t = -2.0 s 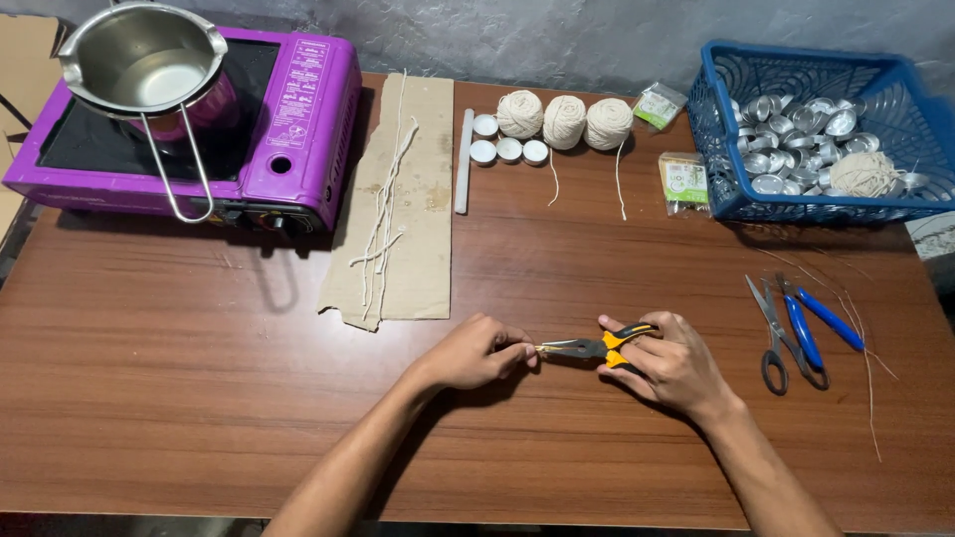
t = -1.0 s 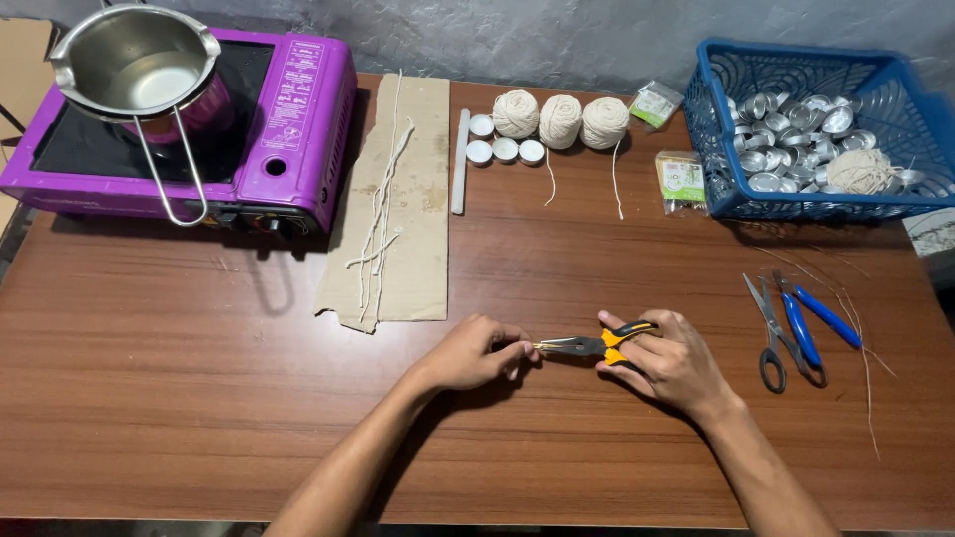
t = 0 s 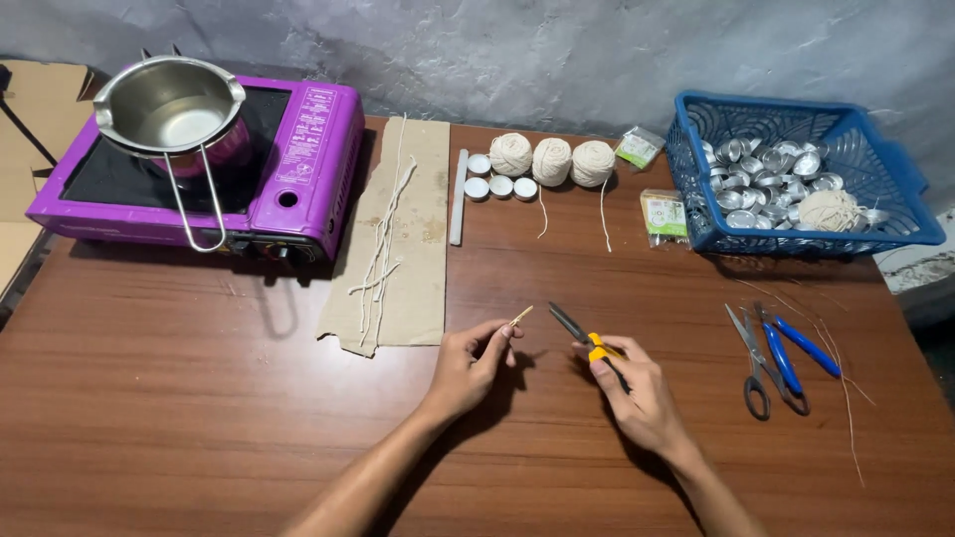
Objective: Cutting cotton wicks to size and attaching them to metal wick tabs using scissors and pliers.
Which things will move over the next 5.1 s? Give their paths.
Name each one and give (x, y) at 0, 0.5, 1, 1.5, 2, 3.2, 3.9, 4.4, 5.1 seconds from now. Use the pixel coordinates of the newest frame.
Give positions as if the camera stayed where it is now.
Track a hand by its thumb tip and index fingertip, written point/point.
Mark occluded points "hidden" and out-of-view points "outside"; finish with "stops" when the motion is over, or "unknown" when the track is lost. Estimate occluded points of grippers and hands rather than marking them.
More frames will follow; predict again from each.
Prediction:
yellow and black needle-nose pliers: (594, 345) (573, 357) (570, 360) (571, 363) (571, 375) (567, 383) stops
small thin tan stick: (519, 318) (528, 324) (534, 329) (535, 331) (537, 338) (538, 351) stops
left hand: (509, 330)/(521, 338) (518, 337)/(530, 342) (525, 342)/(537, 350) (527, 344)/(541, 353) (528, 348)/(542, 360) (532, 356)/(543, 377) (534, 360)/(546, 380) stops
right hand: (599, 364)/(577, 348) (582, 372)/(551, 364) (575, 374)/(549, 368) (571, 379)/(581, 343) (577, 416)/(568, 400) (585, 431)/(549, 407) (557, 423)/(555, 417) (563, 412)/(563, 417) (564, 424)/(559, 416)

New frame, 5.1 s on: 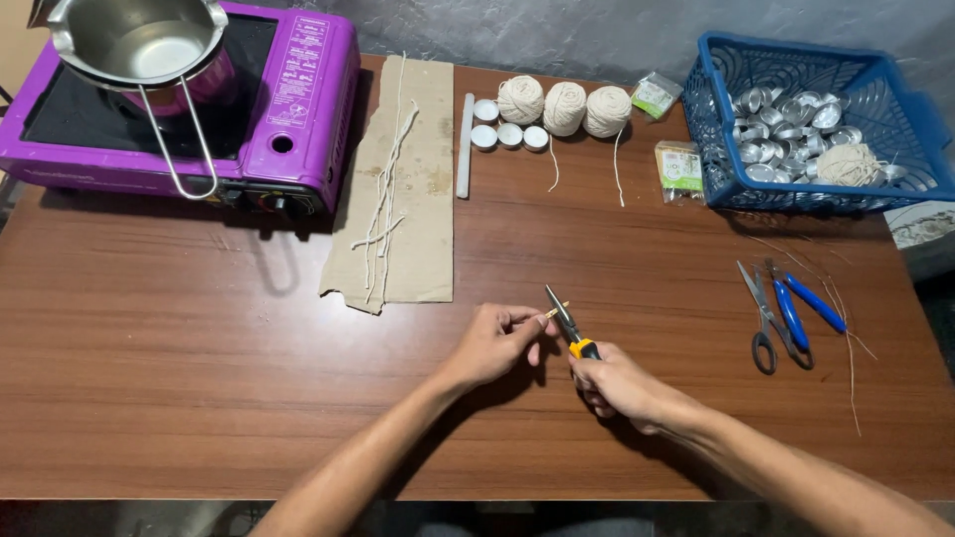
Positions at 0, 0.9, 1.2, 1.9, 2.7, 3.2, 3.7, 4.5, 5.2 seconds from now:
yellow and black needle-nose pliers: (579, 345) (636, 307) (612, 302) (596, 307) (598, 305) (635, 287) (687, 263) (692, 266) (700, 267)
small thin tan stick: (552, 313) (559, 328) (562, 335) (559, 339) (558, 336) (558, 330) (552, 324) (553, 313) (552, 336)
left hand: (551, 323)/(563, 341) (548, 331)/(556, 347) (548, 343)/(558, 357) (546, 346)/(555, 356) (547, 344)/(556, 356) (545, 339)/(553, 355) (538, 328)/(549, 344) (542, 324)/(540, 339) (543, 343)/(549, 355)
right hand: (576, 383)/(571, 375) (634, 345)/(615, 331) (574, 329)/(588, 325) (564, 339)/(576, 329) (563, 335)/(576, 327) (612, 312)/(599, 292) (672, 279)/(670, 255) (681, 279)/(694, 264) (562, 336)/(559, 333)

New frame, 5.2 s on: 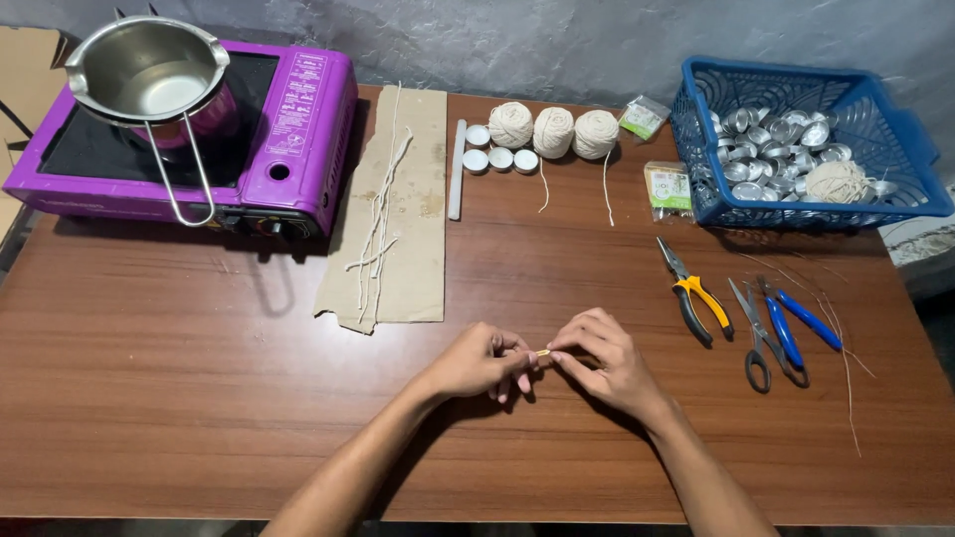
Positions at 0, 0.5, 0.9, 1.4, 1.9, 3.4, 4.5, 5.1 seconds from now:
left hand: (534, 361)/(540, 372) (535, 358)/(539, 371) (534, 356)/(538, 371) (535, 357)/(538, 369) (532, 347)/(537, 364) stops
right hand: (553, 354)/(550, 351) (550, 352)/(546, 349) (550, 352)/(546, 349) (558, 349)/(553, 342) (567, 340)/(564, 328) (760, 183)/(770, 181) (744, 186)/(748, 182) (753, 191)/(747, 198)

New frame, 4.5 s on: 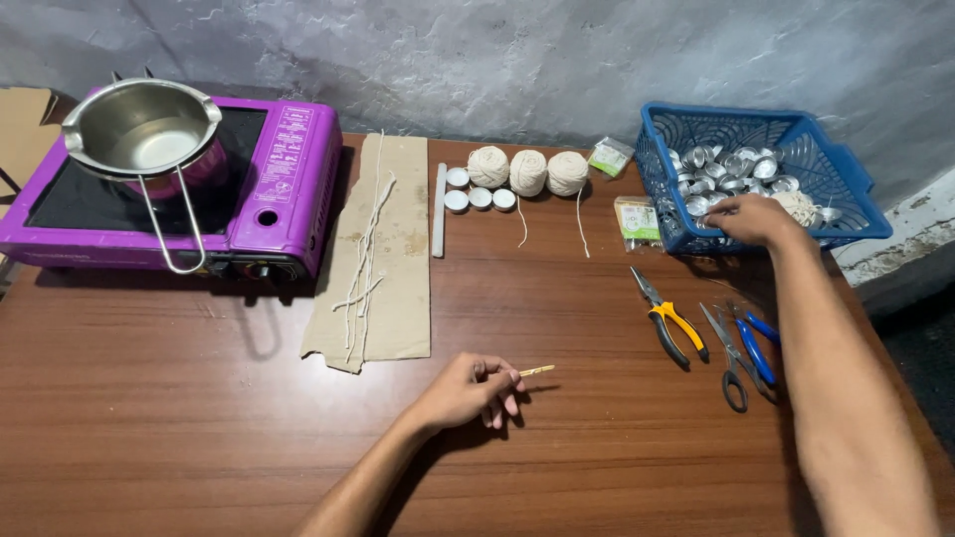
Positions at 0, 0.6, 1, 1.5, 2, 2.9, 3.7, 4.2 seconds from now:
small thin tan stick: (537, 370) (536, 370) (535, 370) (535, 374) (536, 371) (532, 370) (586, 282) (584, 281)
empty aluminum tealight cup: hidden hidden hidden (605, 282) (587, 286) stops
left hand: (516, 373)/(520, 395) (515, 375)/(522, 394) (514, 374)/(521, 394) (516, 379)/(521, 395) (518, 377)/(522, 393) (518, 376)/(523, 391) (520, 367)/(527, 375) (520, 368)/(528, 377)
right hand: (704, 218)/(708, 213) (713, 221)/(708, 228) (708, 219)/(709, 224) (614, 297)/(615, 291) (581, 318)/(576, 310) (547, 367)/(545, 365) (609, 295)/(607, 290) (607, 293)/(607, 289)

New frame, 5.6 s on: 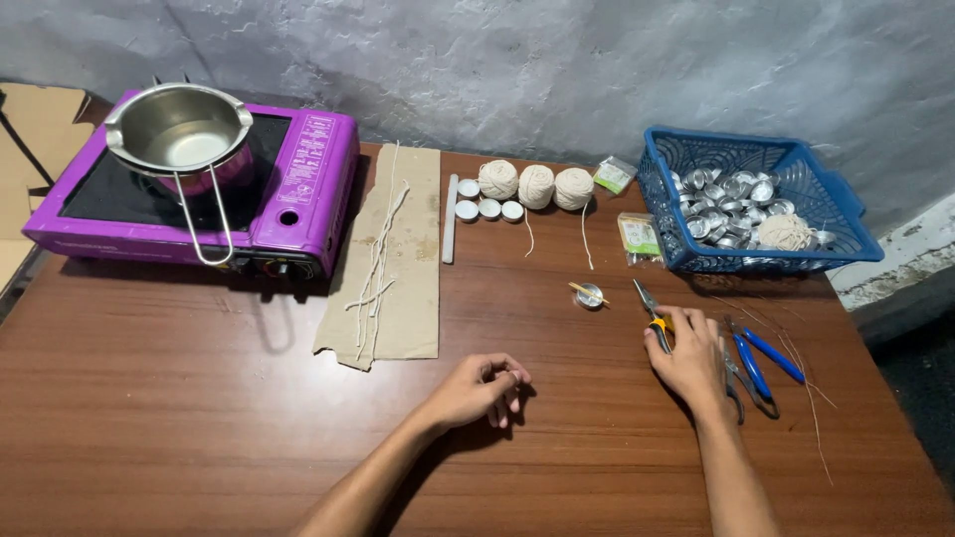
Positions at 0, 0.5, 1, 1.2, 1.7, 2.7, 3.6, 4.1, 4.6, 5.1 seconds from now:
yellow and black needle-nose pliers: (658, 324) (681, 322) stops
black-handled scissors: (733, 370) (733, 370) (733, 370) (732, 369) (734, 370) (790, 437) (546, 419) stops
short white cotton wick: (370, 300) (370, 300) (372, 290) (374, 292) (441, 311) (469, 329) (510, 363) stops
left hand: (519, 377)/(529, 383) (471, 323)/(472, 324) (366, 298)/(366, 303) (367, 300)/(365, 300) (441, 313)/(439, 317) (478, 325)/(478, 335) (520, 359)/(517, 366) (526, 364)/(514, 375) stops
right hand: (650, 335)/(657, 313) (668, 329)/(683, 310) (757, 378)/(755, 375) (740, 395)/(751, 386) (733, 399)/(756, 392) (802, 477)/(805, 490) (535, 445)/(552, 444) (528, 440)/(550, 442) (530, 433)/(558, 447) (531, 432)/(558, 448)

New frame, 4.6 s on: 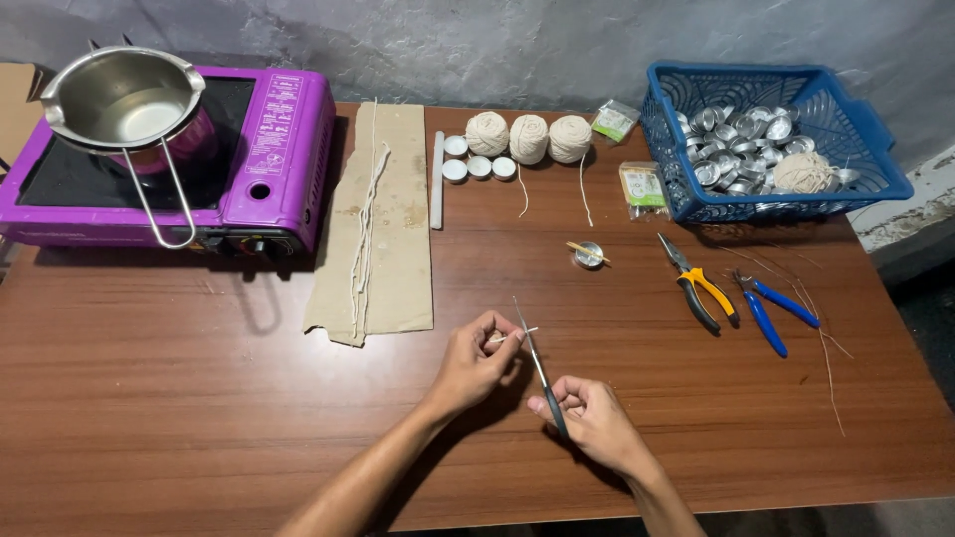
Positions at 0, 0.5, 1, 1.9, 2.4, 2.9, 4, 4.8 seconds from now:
black-handled scissors: (545, 382) (544, 381) (543, 380) (544, 379) (545, 376) (548, 376) (751, 359) (755, 354)
short white cotton wick: (510, 336) (510, 334) (509, 333) (509, 333) (509, 336) (509, 337) (374, 263) (372, 261)
left hand: (524, 334)/(514, 348) (522, 333)/(517, 345) (520, 331)/(515, 343) (519, 329)/(513, 344) (522, 333)/(514, 347) (524, 332)/(516, 347) (378, 268)/(377, 261) (379, 267)/(376, 264)
right hand: (529, 403)/(559, 416) (530, 402)/(559, 417) (527, 402)/(564, 416) (529, 399)/(563, 418) (534, 396)/(567, 414) (537, 397)/(565, 419) (748, 389)/(765, 396) (745, 383)/(762, 394)

